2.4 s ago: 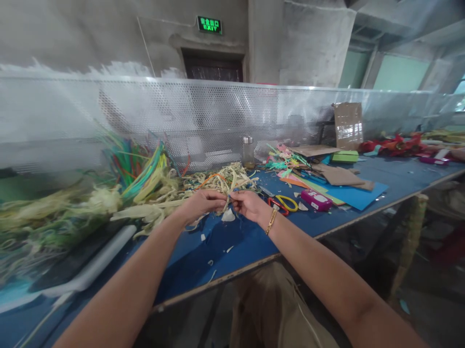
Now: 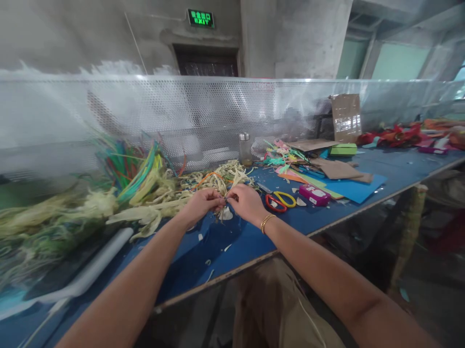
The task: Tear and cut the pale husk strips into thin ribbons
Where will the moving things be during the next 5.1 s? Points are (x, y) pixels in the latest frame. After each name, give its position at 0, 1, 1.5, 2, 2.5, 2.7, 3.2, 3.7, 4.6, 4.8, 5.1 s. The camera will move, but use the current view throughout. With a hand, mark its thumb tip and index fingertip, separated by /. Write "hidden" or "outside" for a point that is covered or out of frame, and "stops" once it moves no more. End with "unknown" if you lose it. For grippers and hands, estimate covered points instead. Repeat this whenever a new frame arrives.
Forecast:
right hand: (229, 200)/(229, 200) (228, 201)/(227, 202) (227, 200)/(227, 203) (227, 199)/(229, 198) (228, 198)/(227, 199) (228, 198)/(228, 199) (233, 193)/(231, 195) (237, 190)/(239, 192) (231, 198)/(232, 199) stops

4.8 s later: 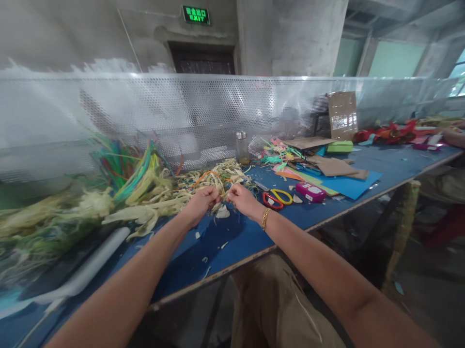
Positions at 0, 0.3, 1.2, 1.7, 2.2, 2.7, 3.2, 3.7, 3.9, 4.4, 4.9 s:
left hand: (223, 192)/(217, 201) (221, 193)/(216, 201) (226, 195)/(224, 198) (225, 199)/(217, 198) (226, 198)/(224, 194) (223, 195)/(224, 190) (221, 193)/(221, 191) (221, 200)/(219, 205) (219, 204)/(218, 206) (223, 190)/(218, 199) (212, 187)/(206, 194)
right hand: (229, 196)/(229, 198) (230, 197)/(230, 198) (227, 191)/(224, 191) (225, 196)/(227, 198) (227, 197)/(226, 199) (224, 197)/(224, 199) (234, 191)/(232, 194) (233, 188)/(232, 193) (229, 192)/(227, 195) (228, 193)/(228, 199) (224, 193)/(225, 192)

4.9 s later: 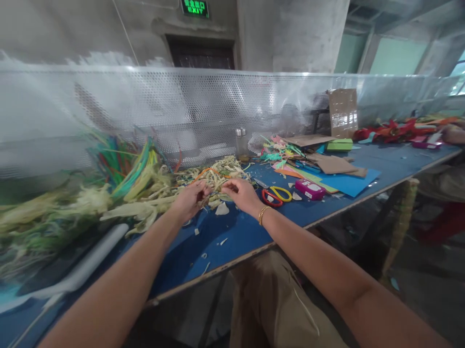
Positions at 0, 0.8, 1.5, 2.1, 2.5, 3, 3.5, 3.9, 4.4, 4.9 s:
pale husk strip: (215, 189) (221, 191) (220, 191) (220, 192) (220, 193) (221, 192) (222, 187) (218, 190) (211, 174) (206, 173)
left hand: (210, 184)/(204, 192) (224, 200)/(220, 199) (222, 196)/(216, 197) (219, 197)/(217, 198) (216, 196)/(218, 197) (219, 194)/(217, 196) (216, 190)/(210, 192) (217, 192)/(212, 193) (202, 176)/(207, 185) (209, 180)/(213, 188)
right hand: (222, 191)/(223, 190) (223, 193)/(224, 196) (224, 194)/(225, 197) (225, 196)/(220, 192) (223, 197)/(219, 194) (225, 194)/(223, 194) (235, 186)/(232, 188) (215, 195)/(218, 202) (207, 187)/(210, 187) (216, 187)/(217, 186)

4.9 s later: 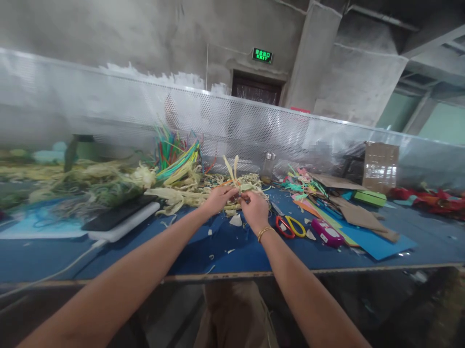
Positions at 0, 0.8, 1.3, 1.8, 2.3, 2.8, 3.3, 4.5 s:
pale husk strip: (237, 184) (243, 188) (241, 189) (241, 190) (242, 193) (241, 194) (239, 193) (238, 198)
red and yellow scissors: (287, 223) (287, 223) (287, 223) (287, 223) (288, 223) (294, 214) (281, 221) (269, 222)
left hand: (238, 191)/(238, 199) (252, 197)/(244, 204) (243, 196)/(240, 203) (241, 199)/(240, 198) (239, 206)/(240, 204) (241, 210)/(240, 208) (243, 209)/(240, 210) (242, 206)/(243, 207)
right hand: (241, 199)/(242, 198) (246, 198)/(244, 198) (245, 199)/(248, 196) (242, 198)/(246, 198) (284, 216)/(285, 213) (289, 214)/(289, 213) (274, 228)/(268, 222) (259, 221)/(260, 223)

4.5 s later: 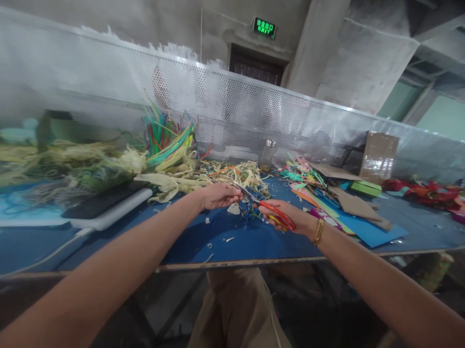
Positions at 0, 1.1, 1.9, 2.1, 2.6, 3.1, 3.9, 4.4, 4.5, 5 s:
pale husk strip: (237, 186) (241, 184) (240, 176) (242, 176) (244, 175) (230, 165) (235, 172) (227, 167) stops
red and yellow scissors: (270, 211) (267, 213) (284, 200) (287, 210) (295, 215) stops
left hand: (241, 194)/(241, 195) (242, 196)/(241, 194) (242, 192)/(239, 192) (240, 189)/(241, 191) (241, 188)/(241, 189) (232, 186)/(232, 180) (235, 183)/(234, 186) (232, 177)/(229, 181) stops
right hand: (259, 210)/(259, 212) (259, 202)/(253, 212) (274, 200)/(276, 197) (284, 208)/(290, 206) (241, 181)/(241, 192) (235, 174)/(236, 176) (241, 173)/(242, 175) (239, 175)/(239, 174) (236, 179)/(235, 174) (230, 184)/(234, 187)

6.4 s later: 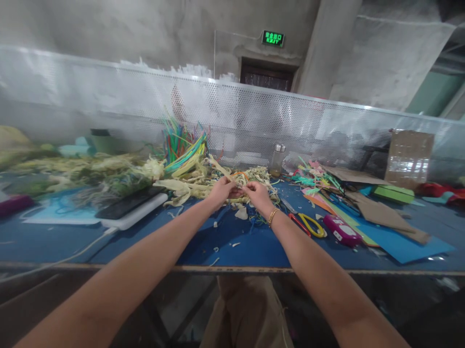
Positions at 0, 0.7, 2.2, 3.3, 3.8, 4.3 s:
pale husk strip: (233, 181) (233, 179) (238, 179) (241, 185) stops
left hand: (241, 184)/(238, 185) (240, 184)/(236, 183) (243, 194)/(240, 194) (241, 186)/(239, 191) (245, 186)/(242, 191) unknown

